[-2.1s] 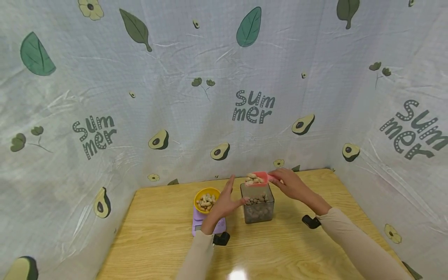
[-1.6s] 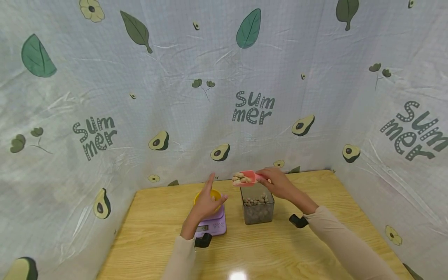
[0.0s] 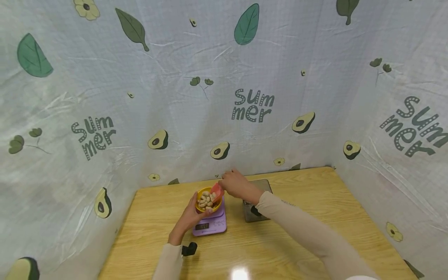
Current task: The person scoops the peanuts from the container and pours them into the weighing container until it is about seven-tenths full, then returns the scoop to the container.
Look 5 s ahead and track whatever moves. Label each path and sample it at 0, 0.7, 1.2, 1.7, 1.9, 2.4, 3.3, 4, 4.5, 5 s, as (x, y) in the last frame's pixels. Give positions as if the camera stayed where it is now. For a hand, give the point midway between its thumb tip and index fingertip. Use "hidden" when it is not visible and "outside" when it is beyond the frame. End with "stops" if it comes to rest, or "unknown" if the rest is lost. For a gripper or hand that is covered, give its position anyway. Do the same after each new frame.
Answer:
pink plastic scoop: (218, 191) (222, 186) (234, 181) (252, 182) (258, 182) (263, 187) (261, 189) (262, 192) stops
left hand: (201, 201) (201, 200) (199, 191) (212, 186) (221, 186) (241, 188) (246, 190) stops
right hand: (219, 187) (227, 183) (241, 181) (259, 181) (265, 182) (271, 186) (267, 184) (263, 187) (261, 190) (261, 190)

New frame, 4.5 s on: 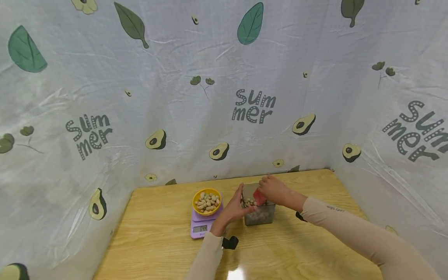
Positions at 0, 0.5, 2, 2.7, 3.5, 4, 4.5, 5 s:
pink plastic scoop: (260, 196) (259, 196) (253, 199) (253, 196) (254, 192) (260, 188) (259, 181) (249, 180)
left hand: (247, 193) (247, 194) (247, 194) (245, 194) (246, 193) (245, 193) (236, 188) (215, 185)
right hand: (261, 192) (261, 193) (255, 197) (256, 194) (259, 191) (267, 187) (266, 181) (255, 180)

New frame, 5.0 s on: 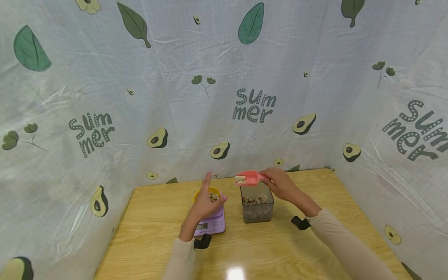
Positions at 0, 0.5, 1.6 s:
pink plastic scoop: (249, 178) (229, 185) (223, 183)
left hand: (215, 183) (201, 195) (200, 201)
right hand: (255, 178) (234, 184) (228, 182)

